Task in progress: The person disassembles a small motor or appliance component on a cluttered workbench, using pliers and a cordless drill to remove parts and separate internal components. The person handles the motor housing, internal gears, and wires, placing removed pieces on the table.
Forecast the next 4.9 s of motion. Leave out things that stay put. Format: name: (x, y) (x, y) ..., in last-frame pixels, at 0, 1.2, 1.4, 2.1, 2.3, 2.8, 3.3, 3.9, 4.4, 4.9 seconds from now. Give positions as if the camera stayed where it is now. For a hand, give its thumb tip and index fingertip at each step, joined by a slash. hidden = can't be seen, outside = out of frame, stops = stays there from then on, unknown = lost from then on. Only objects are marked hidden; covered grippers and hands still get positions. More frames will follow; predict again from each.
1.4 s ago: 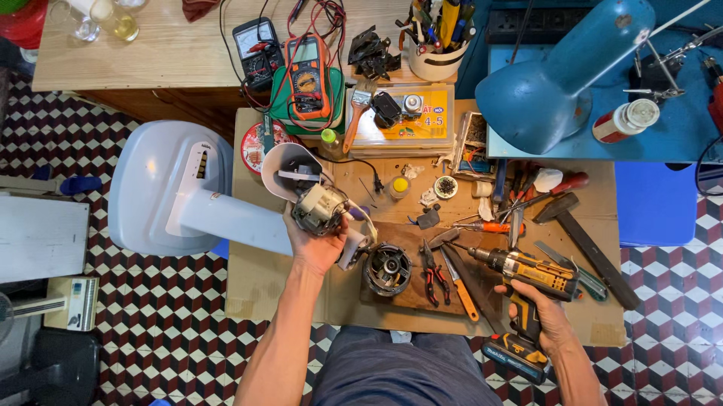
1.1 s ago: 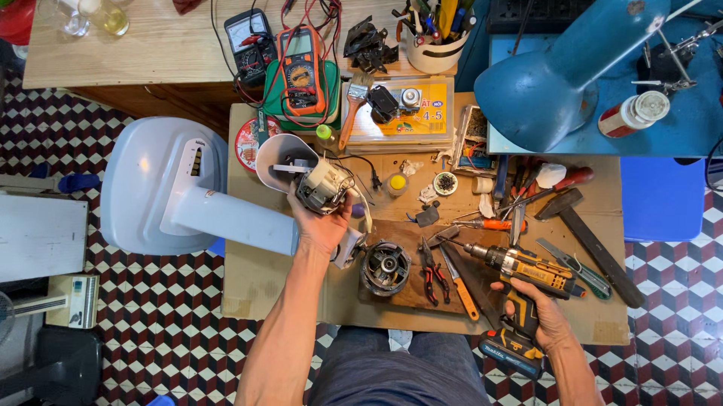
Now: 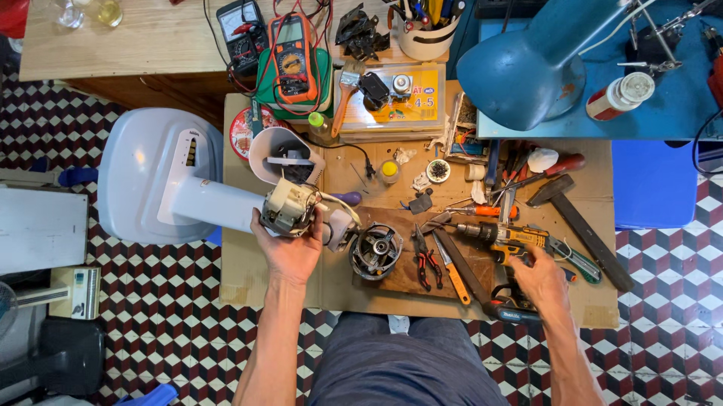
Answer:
dark metal fan motor: (282, 214) (283, 222) (283, 218) (295, 209) (299, 207) (303, 206) (305, 204) (305, 204) (308, 205) (293, 212)
yellow and black cordless drill: (517, 250) (502, 268) stops
cream plastic gearbox: (295, 201) (305, 199) (305, 196) (315, 193) (308, 189) (313, 189) (319, 188) (332, 196) (338, 195) (367, 186)
left hand: (251, 209)/(292, 193) (251, 203)/(294, 203) (251, 200)/(293, 199) (263, 192)/(300, 192) (269, 189)/(307, 193) (271, 188)/(307, 192) (275, 187)/(308, 191) (280, 182)/(308, 195) (282, 184)/(310, 193) (265, 189)/(303, 198)
right hand: (509, 258)/(527, 247) (320, 236)/(320, 217) (295, 265)/(293, 250) (312, 199)/(312, 182) (295, 218)/(289, 201) (301, 215)/(299, 198) (316, 213)/(324, 200) (337, 191)/(349, 190) (337, 194)/(353, 186) (377, 171)/(369, 171)

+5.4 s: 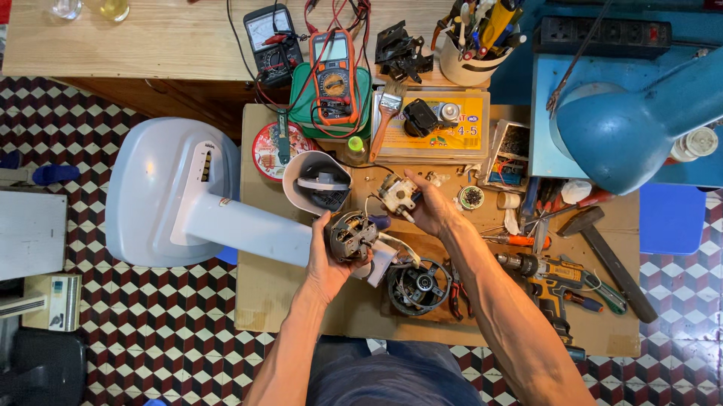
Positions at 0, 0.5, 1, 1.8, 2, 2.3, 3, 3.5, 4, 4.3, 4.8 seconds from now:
dark metal fan motor: (351, 237) (349, 248) (354, 271) (354, 294) (353, 285) (356, 276) (339, 264) (357, 265) (361, 261) (363, 261) (358, 266)
cream plastic gearbox: (399, 195) (401, 199) (428, 236) (432, 273) (429, 257) (358, 245) (364, 233) (368, 223) (371, 227) (369, 226) (370, 238)
crumpled stained white tissue: (452, 207) (452, 207) (452, 207) (452, 207) (452, 207) (452, 207) (452, 207) (452, 207) (454, 202) (406, 266) (371, 274)
left hand: (323, 212)/(359, 221) (321, 221)/(362, 232) (326, 244)/(369, 256) (328, 269)/(373, 280) (325, 264)/(372, 272) (326, 256)/(370, 262) (310, 249)/(352, 253) (324, 246)/(370, 248) (327, 245)/(375, 245) (328, 245)/(373, 245) (324, 254)/(363, 252)
right hand: (408, 170)/(394, 181) (421, 173)/(392, 187) (467, 216)/(426, 217) (459, 281)/(440, 277) (463, 286)/(448, 286) (475, 294)/(463, 289) (470, 271)/(466, 266) (463, 213)/(459, 207) (456, 206)/(461, 204) (413, 276)/(418, 262) (371, 287)/(372, 278)

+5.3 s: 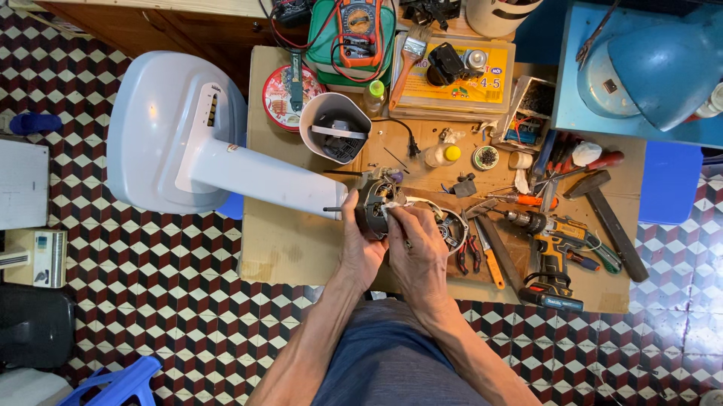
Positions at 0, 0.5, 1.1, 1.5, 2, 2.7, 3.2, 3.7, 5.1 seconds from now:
dark metal fan motor: (377, 209) (376, 203) (371, 217) (369, 213) (377, 218) (371, 206) (384, 199) (387, 199) (399, 186)
cream plastic gearbox: (381, 177) (379, 178) (377, 179) (376, 180) (386, 178) (401, 175) (410, 173) (408, 170) (420, 163)
crumpled stained white tissue: (391, 208) (394, 227) (377, 209) (389, 203) (384, 197) (447, 186) (474, 187) (433, 176) (452, 214)
left hand: (348, 193)/(379, 193) (341, 186)/(382, 187) (341, 189)/(385, 199) (337, 189)/(383, 195) (346, 191)/(390, 199) (341, 182)/(379, 188) (352, 175)/(398, 183) (355, 175)/(402, 182) (373, 168)/(398, 174)
right hand: (391, 219)/(394, 204) (401, 241)/(404, 228) (390, 210)/(381, 204) (396, 213)/(396, 204) (395, 205)/(395, 194) (452, 186)/(448, 184) (491, 192)/(476, 179) (441, 199)/(441, 176) (445, 223)/(450, 205)

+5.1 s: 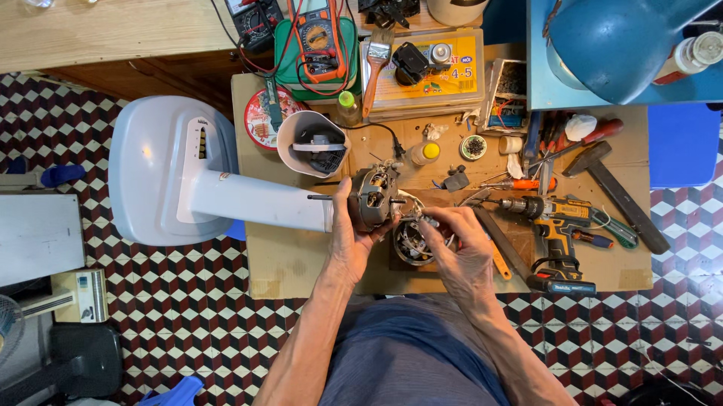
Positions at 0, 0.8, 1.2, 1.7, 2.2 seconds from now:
dark metal fan motor: (373, 197) (384, 187) (360, 183) (355, 192) (368, 191)
crumpled stained white tissue: (425, 220) (426, 188) (492, 133) (492, 152) (492, 176)
left hand: (343, 183)/(373, 185) (356, 169)/(385, 172) (327, 162)/(361, 164) (319, 174)/(364, 178) (332, 168)/(379, 175)
right hand: (418, 229)/(421, 212) (439, 175)/(436, 177) (478, 154)/(489, 134) (432, 102)/(426, 104) (474, 209)/(461, 212)

